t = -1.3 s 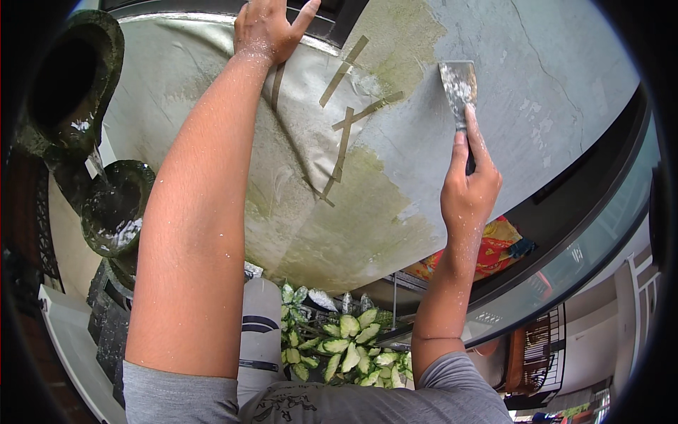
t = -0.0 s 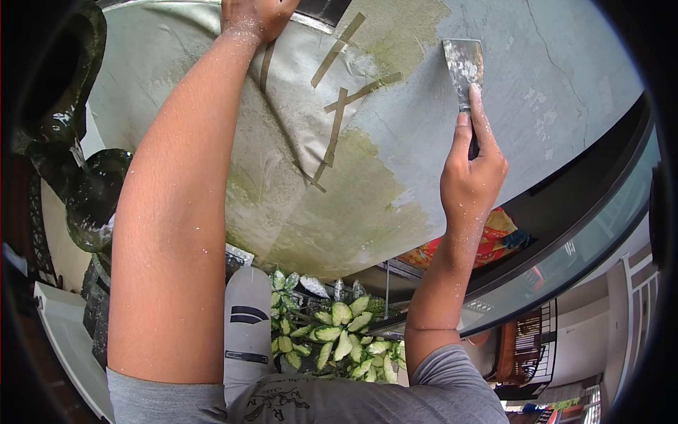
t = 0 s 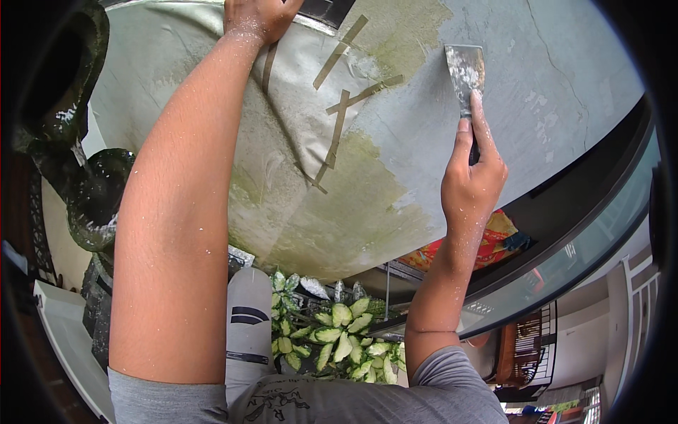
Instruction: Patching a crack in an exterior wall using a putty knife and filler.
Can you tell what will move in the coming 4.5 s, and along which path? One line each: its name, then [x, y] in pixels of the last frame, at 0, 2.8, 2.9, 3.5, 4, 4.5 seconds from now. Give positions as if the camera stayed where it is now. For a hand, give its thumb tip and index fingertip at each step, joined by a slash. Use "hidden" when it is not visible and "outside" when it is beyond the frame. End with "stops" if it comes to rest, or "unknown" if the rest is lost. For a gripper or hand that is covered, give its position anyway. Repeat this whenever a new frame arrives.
paint-flecked metal putty knife with grey handle: [467, 100] [463, 156] [457, 155] [441, 96] [452, 80] [473, 104]
right hand: [470, 127]/[477, 101] [456, 160]/[464, 144] [451, 183]/[458, 165] [439, 124]/[447, 91] [452, 114]/[455, 84] [471, 135]/[477, 98]

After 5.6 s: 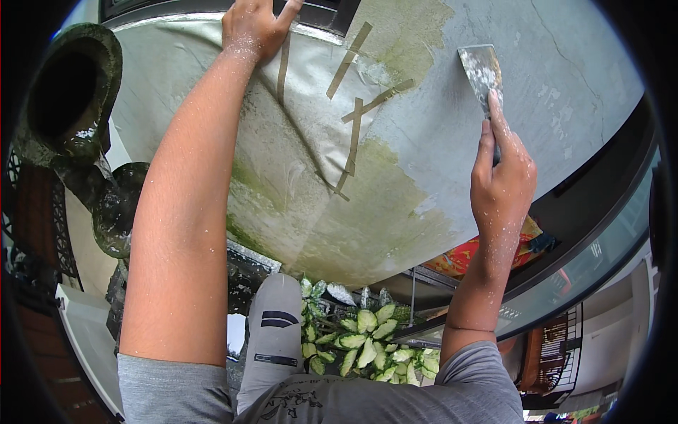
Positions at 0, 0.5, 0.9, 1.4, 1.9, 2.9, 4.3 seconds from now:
paint-flecked metal putty knife with grey handle: [488, 98] [468, 76] [465, 82] [473, 92] [472, 91] [469, 92] [458, 49]
right hand: [489, 126]/[490, 92] [475, 112]/[474, 73] [470, 118]/[470, 80] [476, 129]/[476, 93] [476, 121]/[473, 83] [472, 125]/[466, 89] [468, 81]/[460, 46]

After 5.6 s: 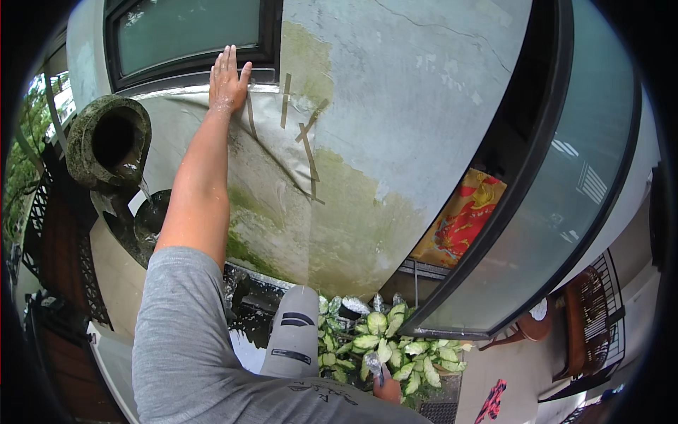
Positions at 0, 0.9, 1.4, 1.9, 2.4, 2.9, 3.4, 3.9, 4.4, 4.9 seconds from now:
paint-flecked metal putty knife with grey handle: [377, 370] [382, 388] [373, 411] [365, 358] [357, 354] [348, 364] [372, 378] [388, 375] [372, 373] [398, 368]
left hand: [250, 63]/[232, 45] [378, 260]/[404, 246] [351, 363]/[349, 357] [351, 313]/[370, 325] [364, 331]/[366, 336] [368, 349]/[366, 350] [357, 368]/[360, 358] [366, 367]/[364, 359] [371, 362]/[372, 355] [364, 362]/[366, 358]
right hand: [374, 377]/[383, 363] [381, 393]/[388, 385] [372, 416]/[376, 412] [372, 366]/[368, 359] [359, 369]/[359, 352] [362, 372]/[358, 360] [380, 381]/[373, 376] [397, 383]/[385, 385] [387, 380]/[378, 385] [402, 380]/[393, 378]

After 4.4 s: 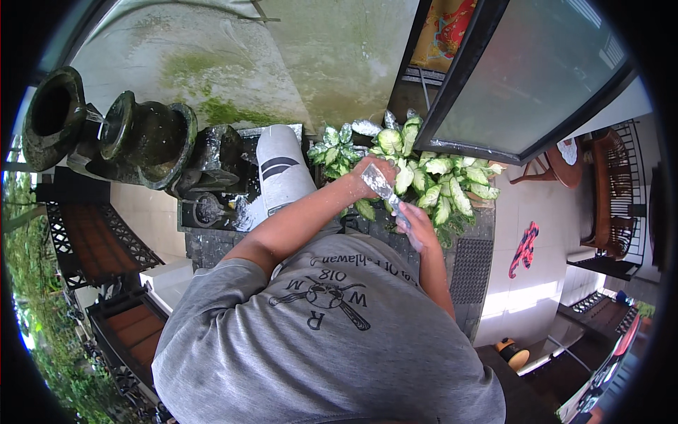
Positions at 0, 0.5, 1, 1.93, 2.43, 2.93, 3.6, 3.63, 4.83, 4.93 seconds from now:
paint-flecked metal putty knife with grey handle: [389, 196] [418, 187] [364, 205] [413, 186] [425, 182] [384, 190] [375, 206] [378, 205] [375, 193] [380, 195]
left hand: [388, 184]/[387, 175] [380, 184]/[382, 179] [387, 176]/[383, 168] [389, 168]/[385, 167] [396, 168]/[390, 164] [381, 177]/[381, 170] [391, 194]/[391, 189] [392, 194]/[391, 190] [367, 189]/[367, 185] [367, 187]/[367, 183]
right hand: [408, 203]/[399, 210] [425, 201]/[415, 200] [388, 218]/[381, 200] [417, 209]/[422, 191] [418, 204]/[423, 191] [397, 211]/[400, 195] [393, 232]/[391, 217] [396, 228]/[394, 215] [388, 218]/[391, 200] [389, 216]/[393, 201]

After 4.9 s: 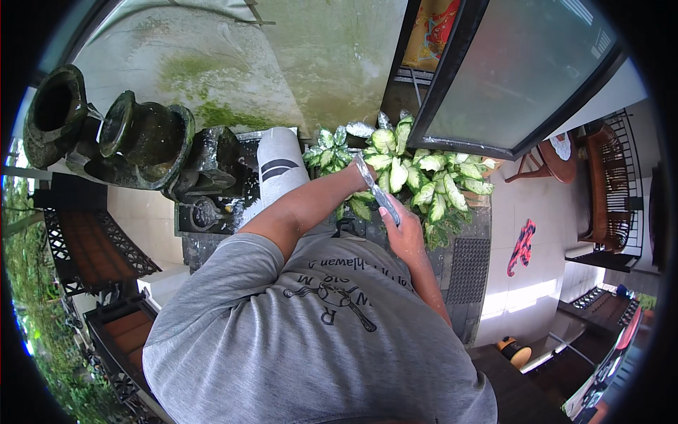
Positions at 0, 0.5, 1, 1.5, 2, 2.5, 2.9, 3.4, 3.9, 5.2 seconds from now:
paint-flecked metal putty knife with grey handle: [375, 190] [353, 196] [373, 191] [341, 217] [362, 188] [371, 181] [371, 188] [354, 205] [354, 214] [344, 183]
left hand: [363, 186]/[363, 183] [354, 185]/[351, 182] [364, 192]/[361, 189] [353, 194]/[353, 193] [375, 183]/[369, 184] [370, 171]/[372, 174] [376, 161]/[385, 168] [382, 174]/[386, 178] [366, 164]/[371, 169] [334, 167]/[328, 165]
right hand: [384, 211]/[388, 196] [381, 213]/[367, 201] [385, 207]/[380, 199] [374, 227]/[362, 212] [383, 212]/[379, 196] [375, 201]/[375, 183] [375, 212]/[374, 192] [378, 217]/[370, 199] [379, 224]/[366, 206] [378, 207]/[370, 199]

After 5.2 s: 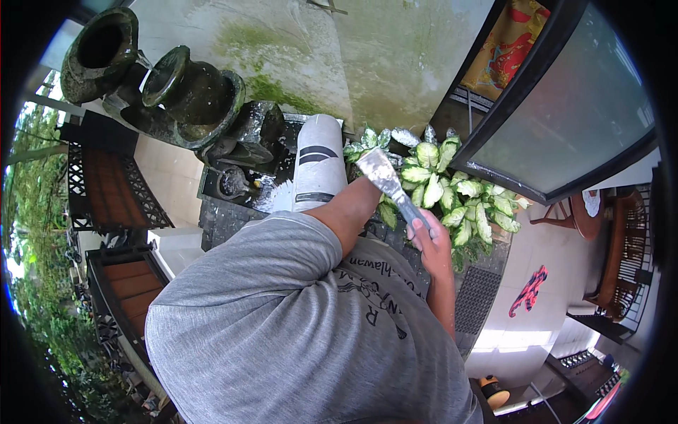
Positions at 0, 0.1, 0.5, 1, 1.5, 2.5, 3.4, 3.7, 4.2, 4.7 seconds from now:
paint-flecked metal putty knife with grey handle: [395, 192] [388, 225] [420, 200] [404, 212] [404, 207] [420, 210] [429, 222] [427, 225] [434, 224] [439, 220]
left hand: [380, 174]/[375, 169] [390, 190]/[387, 185] [398, 199]/[404, 192] [406, 202]/[403, 199] [416, 211]/[423, 200] [414, 216]/[435, 194] [415, 216]/[432, 198] [414, 212]/[430, 192] [414, 209]/[431, 187] [407, 215]/[418, 207]
right hand: [418, 224]/[412, 215] [416, 239]/[406, 228] [425, 220]/[423, 215] [423, 233]/[424, 226] [416, 233]/[420, 220] [430, 232]/[434, 221] [434, 244]/[440, 233] [431, 248]/[437, 237] [437, 249]/[443, 240] [444, 244]/[447, 236]

